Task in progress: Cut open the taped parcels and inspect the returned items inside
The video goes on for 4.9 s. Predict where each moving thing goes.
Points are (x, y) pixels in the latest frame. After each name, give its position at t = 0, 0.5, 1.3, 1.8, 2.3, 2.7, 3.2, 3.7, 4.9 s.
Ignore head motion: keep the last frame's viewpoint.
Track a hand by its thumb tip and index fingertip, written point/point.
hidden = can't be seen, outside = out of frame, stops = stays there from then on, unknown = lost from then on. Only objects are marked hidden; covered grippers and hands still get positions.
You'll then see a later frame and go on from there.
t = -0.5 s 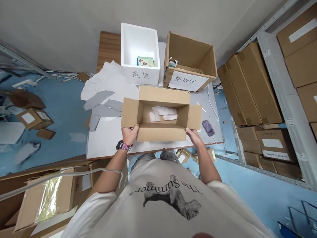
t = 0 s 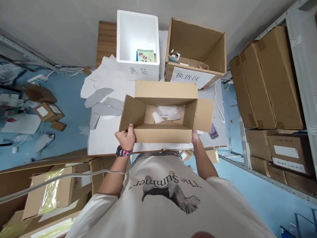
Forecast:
open carton with packing paper: (165, 114) (161, 109) (179, 131) (245, 204) (249, 235) (249, 235) hidden hidden hidden
flat yellow-taped parcel with handwriting: (54, 189) (54, 189) (54, 189) (54, 189) (54, 189) (54, 189) (54, 189) (54, 189) outside
left hand: (131, 124)/(131, 131) (133, 117)/(131, 126) (145, 130)/(135, 140) (219, 172)/(206, 174) (236, 201)/(240, 188) (184, 159)/(183, 150) (114, 160)/(116, 152) (47, 209)/(33, 216) outside

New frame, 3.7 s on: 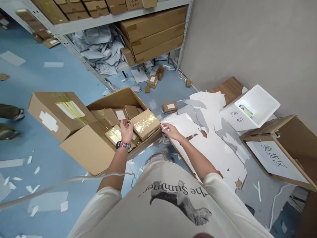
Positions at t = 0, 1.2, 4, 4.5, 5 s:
flat yellow-taped parcel with handwriting: (145, 124) (145, 110) (216, 145) stops
tall yellow-taped parcel with white labels: (59, 114) (59, 114) (69, 72) (200, 108) (207, 115)
left hand: (134, 124)/(126, 119) (142, 124)/(136, 114) unknown
right hand: (163, 129)/(161, 125) (171, 111)/(164, 113) (99, 97)/(112, 89) (198, 125)/(207, 120) (196, 131)/(201, 123)

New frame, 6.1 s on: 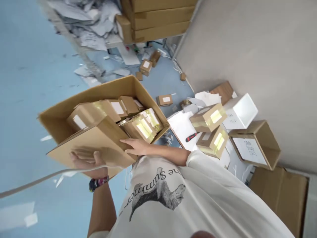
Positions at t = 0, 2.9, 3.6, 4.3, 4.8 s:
flat yellow-taped parcel with handwriting: (214, 142) (227, 159) (234, 164) (248, 169) (242, 166)
large plain cardboard box: (93, 147) (218, 170) stops
left hand: (100, 151)/(75, 148) (208, 137)/(205, 143) (215, 147)/(210, 146) (226, 153)/(218, 154) (212, 157)/(212, 148)
right hand: (123, 152)/(117, 140) (228, 169)/(229, 163) (230, 170)/(224, 167) (226, 175)/(226, 175) (227, 174)/(226, 168)

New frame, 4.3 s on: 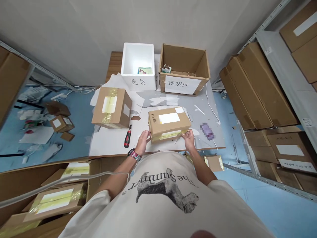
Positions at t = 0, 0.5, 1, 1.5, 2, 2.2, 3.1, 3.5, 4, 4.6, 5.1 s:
red and black utility knife: (128, 137) (128, 137) (128, 135) (140, 126) (175, 126) (175, 126) (154, 125) (152, 125) (156, 126) (158, 123) (153, 128)
flat yellow-taped parcel with handwriting: (169, 124) (166, 125) (160, 131) stops
left hand: (148, 130)/(152, 133) (152, 140)/(150, 130) (133, 142)/(126, 136) (142, 132)/(145, 130) (156, 140)/(149, 125) (159, 136)/(151, 121) (151, 134)/(150, 122) stops
right hand: (183, 135)/(186, 133) (181, 134)/(181, 127) (177, 139)/(176, 137) (164, 127)/(165, 122) (177, 119)/(175, 119) (176, 121)/(176, 119) (161, 126)/(154, 125) (160, 125)/(152, 124) (163, 127)/(155, 126) (165, 127)/(156, 124) (157, 130)/(155, 129)

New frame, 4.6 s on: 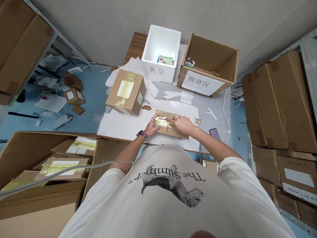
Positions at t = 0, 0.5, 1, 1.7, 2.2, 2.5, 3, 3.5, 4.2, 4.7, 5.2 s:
red and black utility knife: (171, 119) (165, 123) (168, 124) (179, 126) (187, 128) (191, 130) (198, 132) (192, 134) (195, 136) (192, 124) (203, 133)
left hand: (161, 127)/(158, 115) (161, 127)/(159, 115) (161, 127)/(159, 115) (162, 127)/(161, 116) (161, 127)/(160, 116) (161, 127)/(160, 116) (161, 127)/(160, 115) (155, 125)/(154, 114) (176, 125)/(179, 117) (177, 125)/(179, 119) (178, 137)/(182, 131)
right hand: (176, 124)/(167, 119) (168, 125)/(165, 123) (173, 126)/(169, 124) (185, 129)/(178, 125) (193, 131)/(185, 128) (198, 134)/(189, 130) (203, 135)/(194, 129) (198, 139)/(188, 131) (197, 140)/(197, 133) (194, 128)/(192, 122) (205, 135)/(202, 131)

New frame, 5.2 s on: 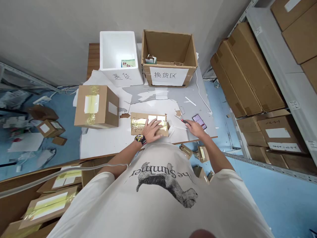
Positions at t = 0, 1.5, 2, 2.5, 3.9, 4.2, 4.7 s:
red and black utility knife: (184, 122) (176, 130) (148, 124) (137, 129) (136, 135) (138, 135) (141, 139)
flat yellow-taped parcel with handwriting: (149, 124) (149, 124) (149, 124) (157, 124) (162, 125) stops
left hand: (161, 134)/(164, 127) (158, 134)/(161, 122) (150, 125)/(152, 122) (137, 128)/(141, 130) (135, 136)/(134, 140) (138, 135)/(139, 140) (141, 140)/(142, 144)
right hand: (186, 123)/(184, 120) (175, 130)/(180, 133) (152, 132)/(148, 125) (150, 135)/(149, 123) (151, 133)/(151, 130) stops

